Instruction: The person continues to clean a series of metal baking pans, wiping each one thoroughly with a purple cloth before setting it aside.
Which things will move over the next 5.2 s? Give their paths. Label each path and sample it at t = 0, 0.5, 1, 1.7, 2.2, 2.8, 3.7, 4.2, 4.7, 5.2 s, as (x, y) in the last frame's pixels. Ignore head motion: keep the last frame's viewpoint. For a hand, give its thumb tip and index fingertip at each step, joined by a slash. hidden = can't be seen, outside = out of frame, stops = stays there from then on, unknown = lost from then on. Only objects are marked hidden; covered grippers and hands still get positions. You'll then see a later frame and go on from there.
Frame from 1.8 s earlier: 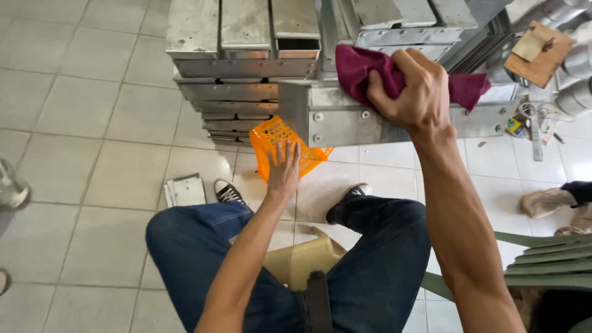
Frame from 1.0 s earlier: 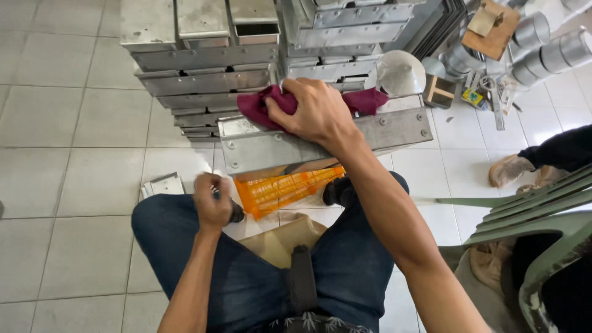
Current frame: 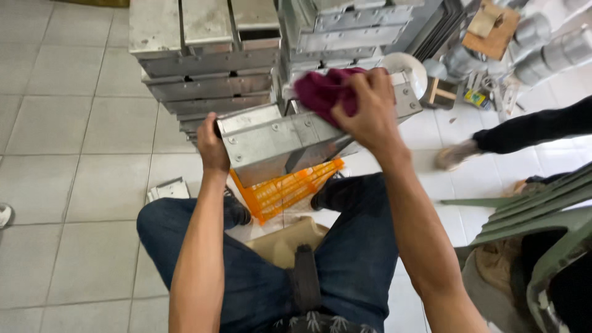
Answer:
purple cloth: (331, 91) (264, 110) (262, 110) (232, 127) (252, 118) (235, 124) (337, 83) (340, 82) (269, 114) (434, 74)
metal triple loaf pan: (314, 134) (319, 129) (316, 124) (312, 125) (315, 126) (311, 124) (308, 122) (307, 125) (310, 118) (311, 119)
left hand: (219, 121)/(215, 111) (214, 115)/(229, 120) (210, 113)/(229, 132) (226, 118)/(235, 130) (213, 117)/(234, 132) (206, 118)/(229, 132) (226, 114)/(217, 106) (222, 120)/(210, 109) (218, 121)/(209, 114) (223, 118)/(211, 113)
right hand: (338, 112)/(346, 91) (258, 142)/(255, 112) (239, 160)/(224, 134) (241, 162)/(241, 155) (248, 160)/(234, 136) (234, 173)/(209, 136) (334, 114)/(334, 90) (348, 114)/(345, 93) (277, 154)/(263, 133) (433, 91)/(432, 79)

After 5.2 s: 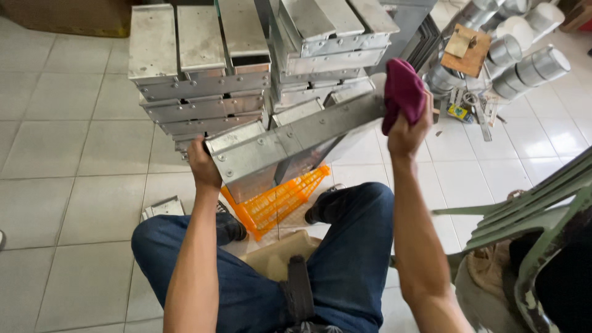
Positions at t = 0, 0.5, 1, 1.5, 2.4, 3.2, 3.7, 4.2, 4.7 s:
purple cloth: (403, 93) (346, 92) (347, 109) (338, 106) (331, 112) (329, 125) (334, 105) (245, 140) (251, 135)
metal triple loaf pan: (298, 137) (287, 140) (264, 157) (261, 162) (270, 158) (272, 161) (257, 158) (263, 152) (263, 152)
left hand: (215, 139)/(204, 134) (209, 140)/(198, 133) (167, 150)/(169, 149) (170, 126)/(167, 119) (262, 135)/(258, 134) (260, 136)/(259, 139) (197, 154)/(189, 150) (189, 163)/(185, 160) (192, 160)/(190, 161)
right hand: (404, 108)/(402, 97) (334, 118)/(335, 105) (360, 118)/(355, 106) (351, 115)/(353, 113) (339, 135)/(333, 107) (300, 163)/(294, 140) (348, 124)/(350, 118) (250, 187)/(240, 160) (249, 169)/(241, 147)

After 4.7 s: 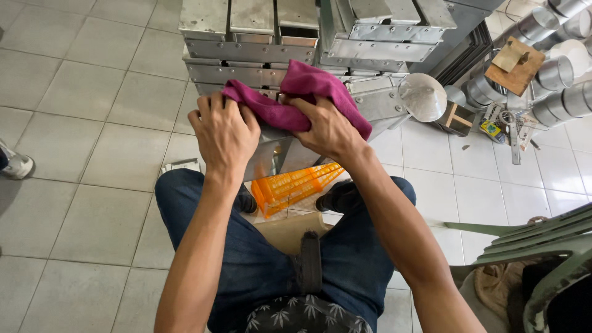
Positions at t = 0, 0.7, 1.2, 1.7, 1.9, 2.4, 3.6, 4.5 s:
purple cloth: (301, 100) (295, 100) (287, 109) (288, 110) (288, 111) (285, 108) (374, 88) (401, 93)
left hand: (242, 112)/(239, 113) (242, 114)/(237, 107) (249, 120)/(236, 107) (252, 119)/(240, 109) (251, 121)/(240, 110) (249, 116)/(234, 108) (245, 114)/(241, 108) (251, 114)/(243, 107)
right hand: (292, 134)/(288, 110) (282, 142)/(274, 112) (289, 142)/(276, 107) (286, 134)/(278, 114) (289, 133)/(284, 116) (287, 134)/(279, 110) (387, 115)/(391, 96) (404, 96)/(386, 97)

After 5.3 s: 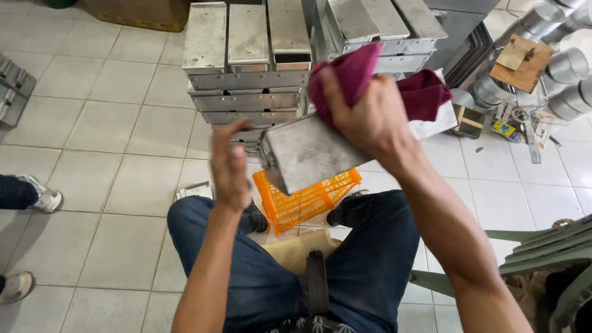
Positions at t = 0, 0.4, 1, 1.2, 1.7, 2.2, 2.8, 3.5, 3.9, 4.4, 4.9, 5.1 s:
purple cloth: (363, 79) (386, 55) (356, 107) (348, 108) (385, 85) (328, 95) (312, 101) (428, 158) (409, 180) (367, 197) (334, 213) (331, 207)
metal triple loaf pan: (338, 148) (346, 116) (337, 135) (326, 131) (336, 128) (341, 127) (342, 122) (335, 116) (341, 112) stops
left hand: (240, 154)/(249, 128) (276, 111)/(283, 134) (270, 114)/(275, 144) (258, 118)/(267, 143) (260, 114)/(261, 102) (250, 112)/(256, 107) (251, 117)/(258, 104) (248, 95)/(258, 109) (251, 109)/(246, 95) (293, 223)/(294, 221) (324, 225)/(318, 220) (315, 217)/(310, 223)
right hand: (324, 81)/(349, 114) (405, 32)/(414, 49) (332, 129)/(343, 102) (294, 149)/(310, 137) (371, 91)/(375, 96) (266, 125)/(278, 110) (243, 146)/(257, 121) (471, 161)/(453, 133) (452, 188)/(437, 163) (375, 202)/(366, 186) (350, 198)/(348, 193) (347, 198)/(350, 192)

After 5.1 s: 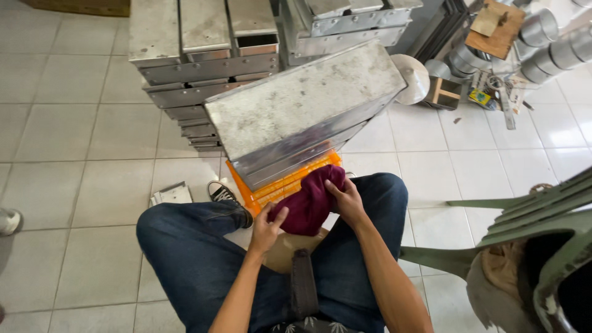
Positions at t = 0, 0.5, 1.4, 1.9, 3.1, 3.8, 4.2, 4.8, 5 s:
purple cloth: (308, 202) (310, 209) (325, 213) (332, 212) (319, 186) (332, 195) (325, 210) (339, 210) (348, 202)
left hand: (293, 214)/(288, 221) (306, 230)/(301, 204) (300, 219)/(285, 196) (316, 230)/(318, 232) (284, 219)/(279, 221) (284, 206)/(290, 191) (246, 214)/(263, 201) (341, 248)/(334, 238) (395, 266)/(395, 256)
right hand: (324, 190)/(327, 183) (313, 210)/(315, 203) (353, 196)/(343, 203) (354, 193)/(341, 199) (335, 186)/(336, 176) (364, 195)/(360, 192) (439, 217)/(387, 191) (369, 201)/(375, 204) (370, 195)/(375, 189)

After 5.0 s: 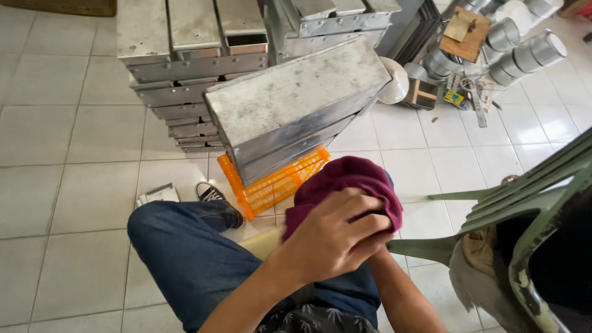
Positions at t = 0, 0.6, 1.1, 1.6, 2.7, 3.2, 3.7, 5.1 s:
purple cloth: (344, 190) (322, 85) (259, 119) (326, 96) (294, 124) (344, 132) (391, 83) (339, 96)
metal triple loaf pan: (298, 100) (272, 107) (300, 92) (292, 108) (303, 104) (351, 106) (302, 118) (282, 108)
left hand: (392, 240)/(392, 231) (189, 101)/(211, 99) (187, 115)/(202, 117) (201, 109)/(200, 139) (196, 117)/(199, 144) (255, 118)/(246, 148) (222, 127)/(210, 125) (200, 121)/(195, 119)
right hand: (362, 185)/(366, 180) (324, 114)/(335, 103) (229, 154)/(249, 147) (291, 114)/(287, 109) (266, 144)/(299, 153) (310, 148)/(306, 135) (368, 83)/(368, 85) (334, 118)/(346, 116)

